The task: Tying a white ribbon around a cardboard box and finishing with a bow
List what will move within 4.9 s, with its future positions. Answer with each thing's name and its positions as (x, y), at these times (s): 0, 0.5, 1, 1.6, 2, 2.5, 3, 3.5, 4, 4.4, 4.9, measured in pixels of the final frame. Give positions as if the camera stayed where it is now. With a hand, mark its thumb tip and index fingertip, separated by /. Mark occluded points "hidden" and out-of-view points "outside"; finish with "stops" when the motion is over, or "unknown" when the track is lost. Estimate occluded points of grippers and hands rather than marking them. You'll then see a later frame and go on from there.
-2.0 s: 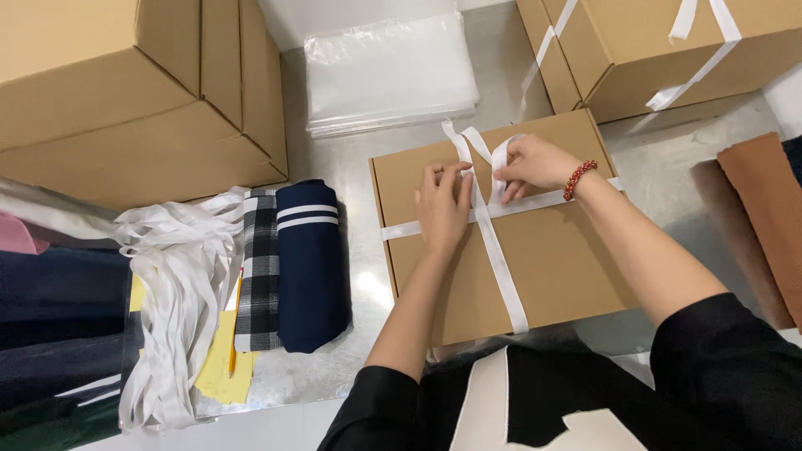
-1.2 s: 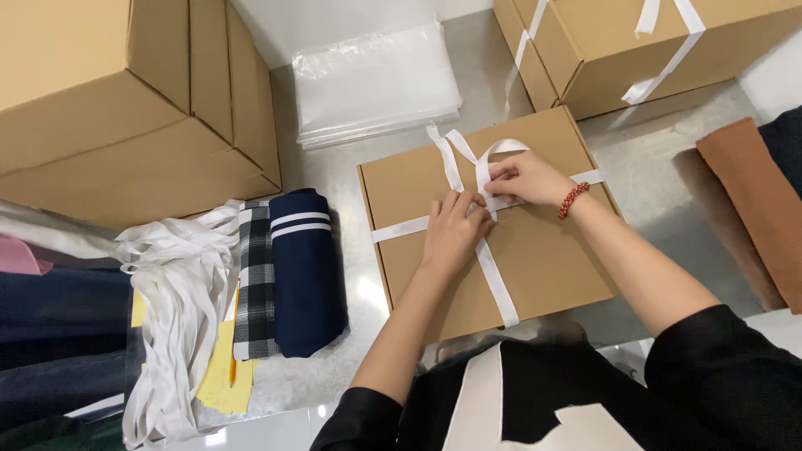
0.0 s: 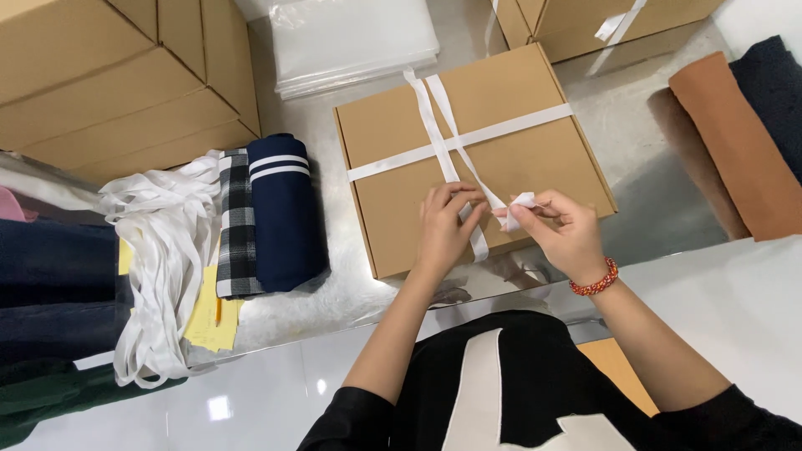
white ribbon: (454, 157) (460, 153) (458, 157) (454, 167) (462, 162) (472, 169) (457, 159) (451, 152) (450, 143) stops
left hand: (485, 206)/(484, 201) (470, 199)/(466, 192) (459, 194)/(433, 174) (466, 212)/(460, 210) (432, 186)/(430, 186) (444, 173)/(446, 165) (436, 148)/(418, 134) (437, 110)/(429, 110) (437, 102)/(412, 96) (451, 170)/(443, 166) (451, 176)/(449, 185)
right hand: (503, 209)/(509, 208) (521, 222)/(523, 229) (500, 241)/(499, 249) (453, 143)/(443, 136) (463, 159)/(453, 167) (491, 187)/(475, 187) (459, 180)/(445, 178) (460, 161)/(464, 143) (429, 62)/(432, 75) (437, 57)/(439, 69) (437, 54)/(436, 62)

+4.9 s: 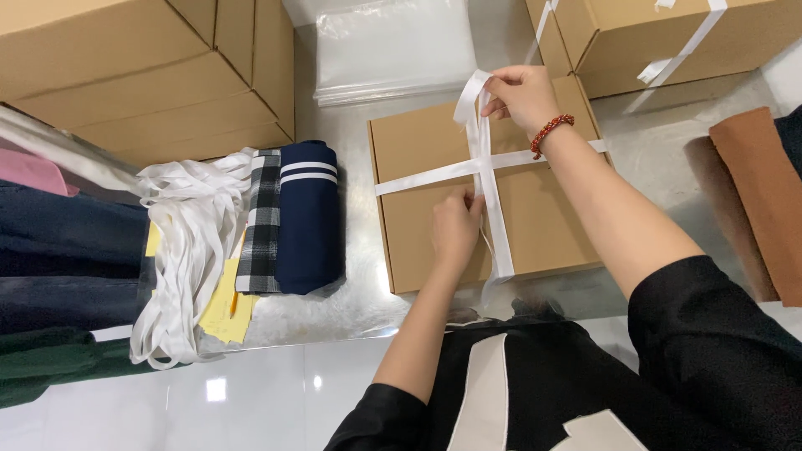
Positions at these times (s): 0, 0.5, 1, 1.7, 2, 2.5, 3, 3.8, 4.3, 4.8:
white ribbon: (484, 164) (475, 168) (482, 174) (487, 166) (489, 176) (480, 173) (465, 178) (456, 179) (456, 180) (452, 185)
left hand: (480, 197)/(476, 205) (476, 205)/(478, 208) (472, 190)/(472, 191) (459, 162)/(457, 157) (448, 185)/(440, 184) (450, 165)/(444, 161) (447, 173)/(432, 191) (465, 182)/(445, 197) (452, 168)/(433, 165) (433, 159)/(428, 155)
right hand: (481, 78)/(479, 86) (454, 116)/(447, 97) (484, 196)/(485, 202) (509, 171)/(503, 186) (517, 179)/(518, 192) (502, 202)/(503, 215) (477, 179)/(482, 175) (444, 150)/(439, 147) (445, 150)/(435, 147) (471, 176)/(469, 169)

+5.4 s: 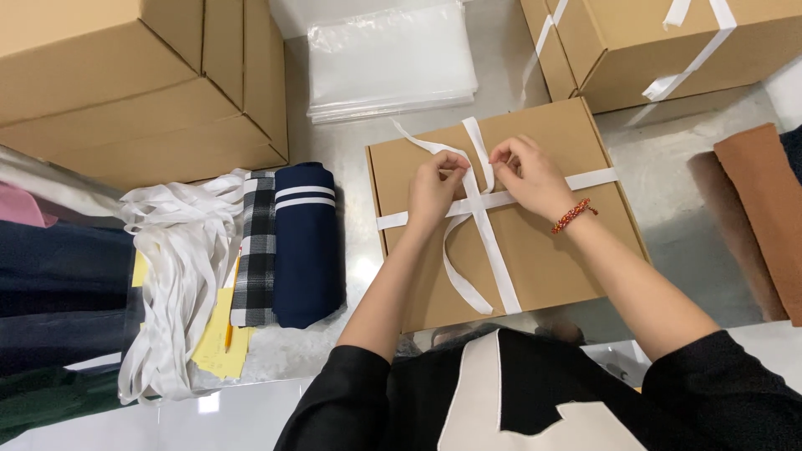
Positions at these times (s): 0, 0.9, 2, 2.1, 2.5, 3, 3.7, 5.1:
white ribbon: (475, 203) (463, 206) (482, 199) (486, 197) (494, 194) (493, 198) (496, 195) (489, 209)
left hand: (463, 173)/(467, 168) (442, 180)/(450, 174) (440, 243)/(430, 243) (426, 249)/(419, 248) (501, 251)/(501, 247) (467, 195)/(479, 184) (462, 197)/(454, 195) (474, 175)/(476, 195)
right hand: (495, 165)/(494, 160) (509, 191)/(503, 186) (491, 150)/(494, 148) (506, 145)/(513, 142) (487, 126)/(493, 120) (501, 199)/(524, 197) (532, 195)/(532, 216) (543, 162)/(548, 192)

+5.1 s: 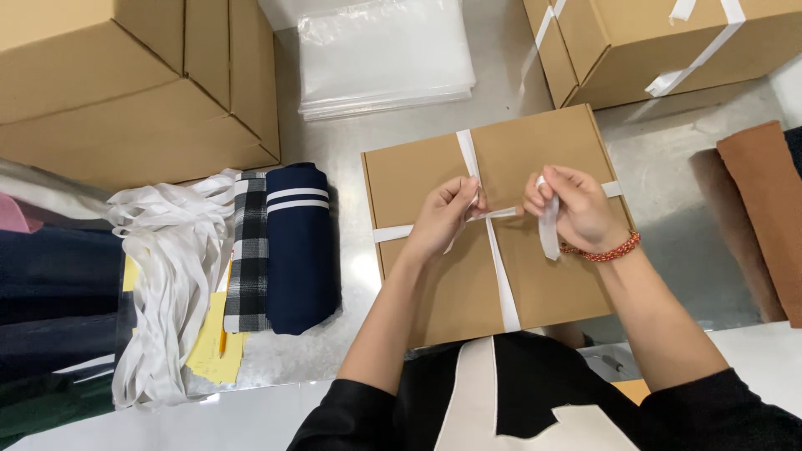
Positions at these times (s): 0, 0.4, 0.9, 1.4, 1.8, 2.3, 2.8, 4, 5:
white ribbon: (489, 214) (489, 229) (490, 228) (484, 231) (481, 228) (488, 223) (497, 220) (499, 218) (494, 225)
left hand: (474, 179)/(476, 200) (499, 208)/(497, 218) (487, 213)/(495, 202) (453, 185)/(470, 195) (466, 245)/(443, 241) (478, 226)/(468, 228) (466, 217)/(458, 221) (483, 195)/(482, 218) (488, 218)/(496, 213)
right hand: (546, 166)/(551, 198) (506, 205)/(503, 227) (503, 214)/(483, 209) (556, 209)/(544, 210) (494, 254)/(509, 246) (526, 240)/(520, 241) (514, 212)/(517, 226) (518, 204)/(517, 225) (491, 219)/(485, 218)

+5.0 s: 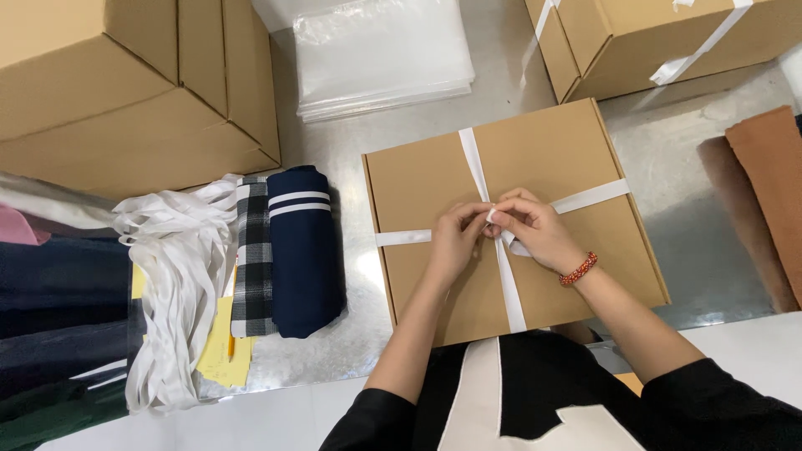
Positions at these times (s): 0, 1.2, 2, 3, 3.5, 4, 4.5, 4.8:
white ribbon: (495, 223) (493, 222) (504, 228) (503, 230) (504, 227) (506, 224) (513, 223) (513, 221)
left hand: (488, 216)/(496, 210) (492, 218)/(497, 209) (503, 229)/(509, 223) (494, 241)/(501, 235) (495, 228)/(505, 225) (494, 210)/(501, 199) (493, 248)/(473, 237) (482, 236)/(474, 225)
right hand: (491, 217)/(486, 216) (493, 229)/(505, 202) (508, 215)/(515, 195) (506, 240)/(505, 225) (504, 233)/(504, 223) (513, 219)/(507, 224) (524, 242)/(530, 234) (527, 238)/(540, 246)

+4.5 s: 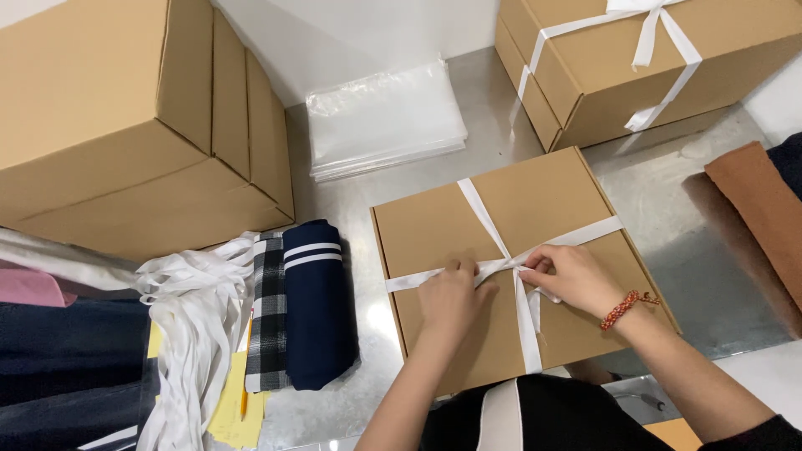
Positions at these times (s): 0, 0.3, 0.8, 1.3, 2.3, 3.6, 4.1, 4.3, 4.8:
white ribbon: (510, 263) (510, 261) (498, 263) (492, 258) (489, 251) (489, 266) stops
left hand: (494, 288)/(473, 278) (482, 277)/(474, 267) (474, 257)/(468, 267) (453, 256)/(450, 260) (455, 236)/(454, 248) (489, 266)/(499, 250) (500, 267)/(497, 248) (497, 264)/(499, 248) (491, 259)/(493, 247)
right hand: (522, 280)/(528, 273) (525, 277)/(539, 284) (530, 283)/(521, 283) (531, 280)/(532, 283) (519, 244)/(527, 259) (487, 264)/(479, 260) (491, 264)/(479, 261) (492, 263)/(478, 258) (495, 264)/(504, 245)

